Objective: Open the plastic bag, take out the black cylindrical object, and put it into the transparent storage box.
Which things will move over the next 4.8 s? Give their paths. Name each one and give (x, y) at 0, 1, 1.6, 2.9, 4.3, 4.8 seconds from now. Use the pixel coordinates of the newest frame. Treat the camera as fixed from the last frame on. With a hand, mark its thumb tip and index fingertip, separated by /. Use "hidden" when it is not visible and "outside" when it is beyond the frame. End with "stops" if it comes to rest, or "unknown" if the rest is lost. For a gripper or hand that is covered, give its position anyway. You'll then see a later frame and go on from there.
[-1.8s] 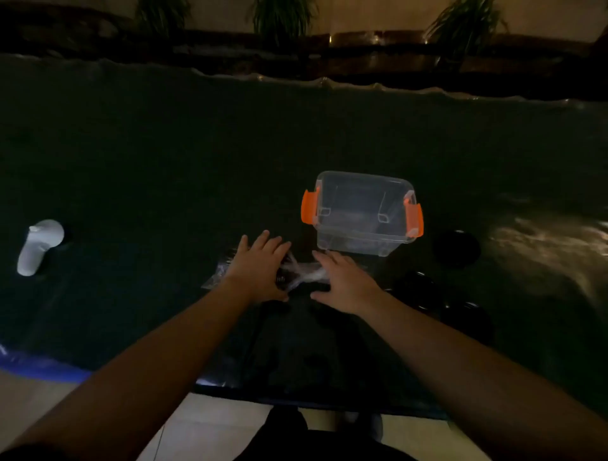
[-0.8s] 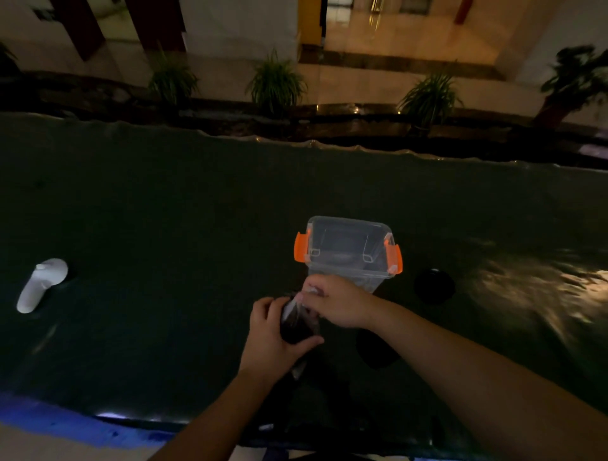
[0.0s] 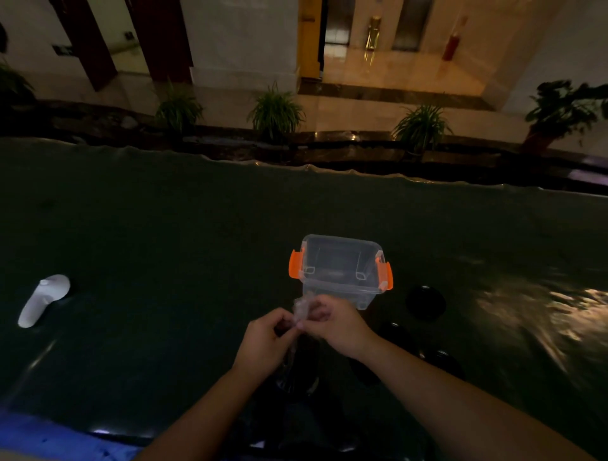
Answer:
clear plastic bag: (299, 352) (294, 340) (280, 356) (289, 348) (287, 337) (281, 350)
black ribbed cylindrical stack of discs: hidden (296, 338) (283, 350) (290, 336) (262, 354) (260, 358)
left hand: (301, 329)/(298, 330) (256, 318)/(266, 303) (267, 347)/(266, 341) (285, 289)/(280, 297) (268, 379)/(241, 314) (290, 382)/(249, 324)
right hand: (300, 325)/(298, 310) (338, 309)/(331, 299) (293, 341)/(284, 318) (331, 402)/(327, 387) (272, 377)/(262, 327) (277, 398)/(250, 336)

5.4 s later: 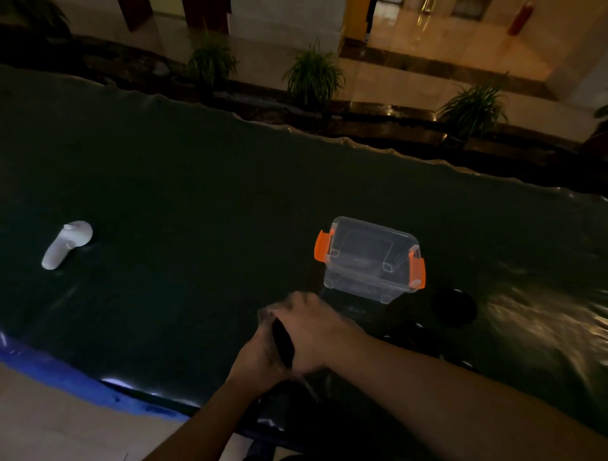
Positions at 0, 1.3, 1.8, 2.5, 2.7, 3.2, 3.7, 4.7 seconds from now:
clear plastic bag: (285, 347) (290, 351) (296, 343) (329, 330) stops
black ribbed cylindrical stack of discs: (283, 342) (293, 345) (305, 314) (383, 230) (379, 227) (384, 239) (372, 262) (376, 263)
left hand: (305, 369)/(280, 312) (287, 348)/(287, 333) (302, 345)/(294, 327) (340, 241)/(341, 237) (400, 222)/(377, 226) (398, 236)/(370, 221) (378, 249)/(371, 258) (371, 255)/(361, 263)
right hand: (295, 374)/(273, 317) (287, 382)/(276, 323) (305, 353)/(299, 290) (370, 248)/(386, 207) (366, 250)/(382, 210) (368, 258)/(397, 217) (369, 259)/(377, 255) (372, 269)/(370, 263)

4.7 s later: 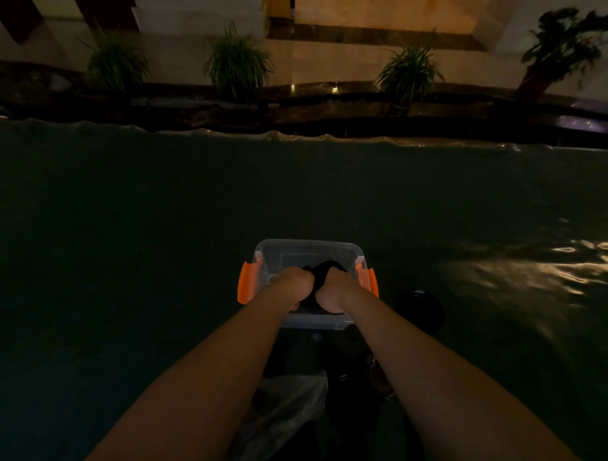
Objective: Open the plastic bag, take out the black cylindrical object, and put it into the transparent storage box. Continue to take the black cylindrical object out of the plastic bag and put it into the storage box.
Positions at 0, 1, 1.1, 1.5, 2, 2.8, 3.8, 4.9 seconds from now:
clear plastic bag: (283, 411) (283, 411) (283, 411) (283, 411) (237, 439) (233, 430) (267, 429) (228, 440)
black ribbed cylindrical stack of discs: (319, 285) (280, 289) stops
black ribbed cylindrical stack of discs: (232, 422) (232, 422) (232, 422) (232, 422) (226, 423) hidden (233, 417) (245, 395)
left hand: (310, 279)/(300, 291) (219, 304)/(200, 263) (209, 316)/(191, 275) (190, 350)/(172, 306) outside/(197, 428) (171, 429)/(177, 418) (196, 442)/(205, 447) (196, 375)/(199, 359)
right hand: (314, 296)/(312, 288) (282, 299)/(284, 289) (282, 300)/(284, 290) (287, 295)/(300, 273) outside/(249, 443) (195, 425)/(200, 400) outside/(217, 414) outside/(193, 410)

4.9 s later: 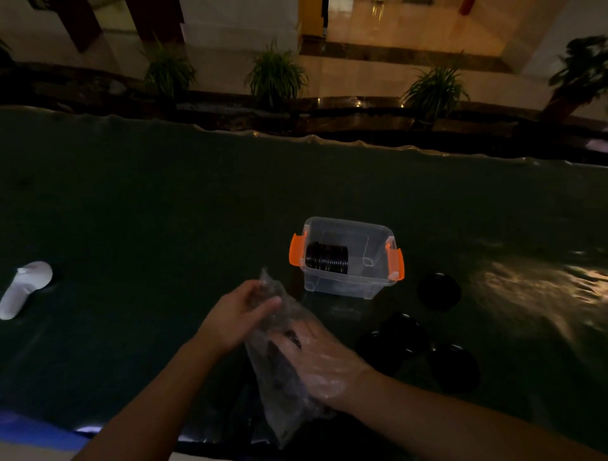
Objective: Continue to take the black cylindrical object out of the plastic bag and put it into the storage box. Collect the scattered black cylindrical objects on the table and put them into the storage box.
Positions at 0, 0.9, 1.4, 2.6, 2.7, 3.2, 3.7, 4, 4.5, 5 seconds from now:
clear plastic bag: (285, 361) (245, 333) (238, 321) stops
black ribbed cylindrical stack of discs: (291, 340) (328, 355) (351, 268) (365, 250) (363, 252) (352, 265) (357, 264) stops
left hand: (271, 300)/(271, 292) (221, 281)/(199, 256) (342, 241)/(352, 238) (317, 233)/(302, 221) (317, 236)/(301, 224) (314, 238)/(308, 231) (318, 247)/(305, 230) (318, 244)/(305, 224) (395, 336)/(381, 298) (404, 377)/(377, 325)
right hand: (281, 366)/(267, 325) (337, 360)/(309, 314) (364, 278)/(343, 227) (349, 249)/(376, 234) (347, 250)/(376, 237) (349, 232)/(353, 254) (356, 231)/(356, 257) (367, 216)/(372, 234) (445, 309)/(457, 281) (439, 389)/(452, 334)

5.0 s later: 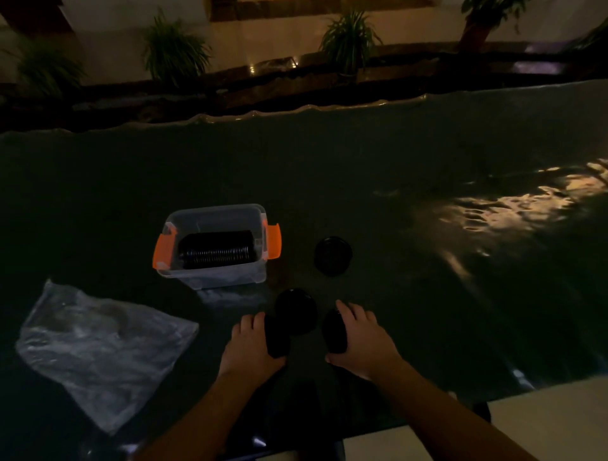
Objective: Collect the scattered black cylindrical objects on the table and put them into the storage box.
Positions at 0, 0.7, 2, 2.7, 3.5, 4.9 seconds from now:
black round disc: (333, 256) (331, 254) (304, 296) (309, 310) (248, 214) (245, 243)
black round disc: (336, 331) (339, 258) (302, 289) (305, 306) (229, 208) (230, 238)
black round disc: (296, 311) (304, 300) (289, 315) (299, 318) (233, 213) (237, 244)
black round disc: (275, 336) (300, 299) (287, 314) (303, 315) (242, 214) (243, 244)
left hand: (287, 357)/(261, 310) (315, 321)/(292, 276) (276, 304)/(278, 302) (286, 301)/(296, 314) (247, 250)/(247, 222) (239, 252)/(241, 230)
right hand: (325, 359)/(340, 299) (330, 276)/(343, 235) (297, 319)/(301, 264) (293, 329)/(303, 307) (229, 226)/(245, 192) (230, 252)/(229, 246)

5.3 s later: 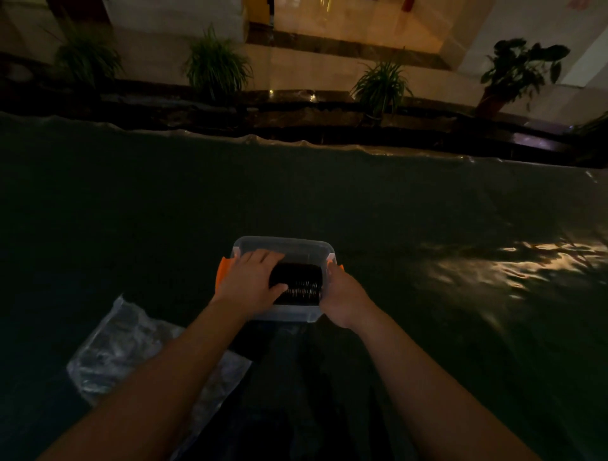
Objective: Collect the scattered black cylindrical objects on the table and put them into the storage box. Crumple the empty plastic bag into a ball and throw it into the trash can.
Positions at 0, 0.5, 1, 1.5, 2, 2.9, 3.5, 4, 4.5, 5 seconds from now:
clear plastic bag: (152, 371) (152, 371) (165, 380) (165, 355) (167, 359) (126, 301) (45, 173) outside outside hidden
left hand: (282, 288)/(278, 255) (136, 407)/(104, 361) (131, 374)/(150, 329) (150, 374)/(147, 309) (133, 344)/(137, 310) (69, 266)/(72, 272) outside unknown
right hand: (312, 293)/(313, 264) (314, 357)/(311, 305) (187, 402)/(191, 366) (125, 357)/(167, 316) (186, 355)/(212, 319) (170, 339)/(195, 317) (128, 116)/(168, 103) unknown

